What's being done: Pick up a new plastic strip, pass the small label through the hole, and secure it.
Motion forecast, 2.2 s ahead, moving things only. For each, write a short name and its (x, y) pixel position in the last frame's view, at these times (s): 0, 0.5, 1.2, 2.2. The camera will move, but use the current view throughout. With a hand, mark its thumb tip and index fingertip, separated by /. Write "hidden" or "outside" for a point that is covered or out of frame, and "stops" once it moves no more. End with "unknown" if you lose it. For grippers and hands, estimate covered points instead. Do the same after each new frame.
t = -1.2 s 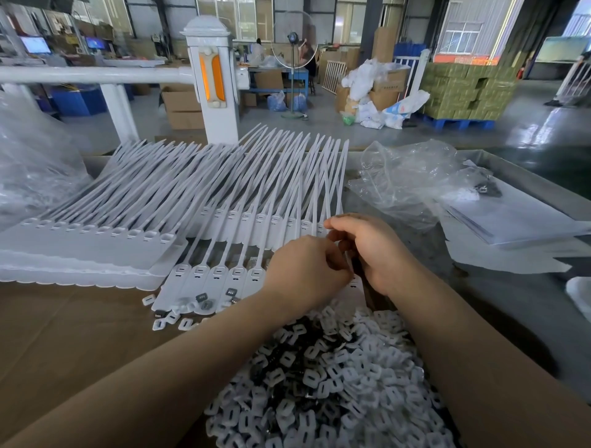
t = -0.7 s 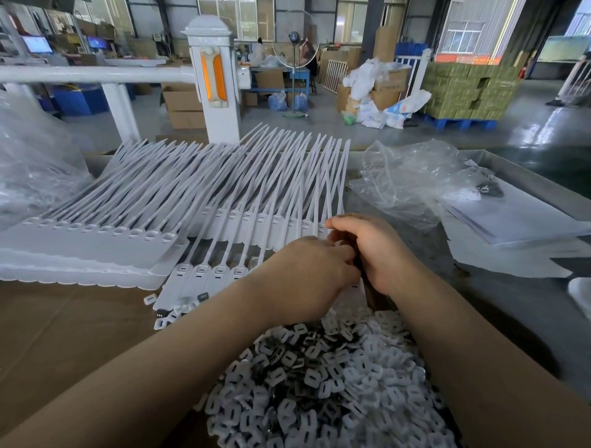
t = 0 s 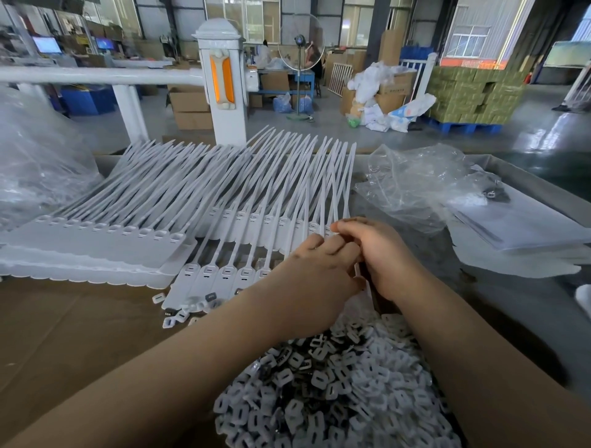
left hand: (342, 285)/(366, 281) (255, 272)/(262, 266) (278, 279)/(277, 280) (355, 310)/(365, 302)

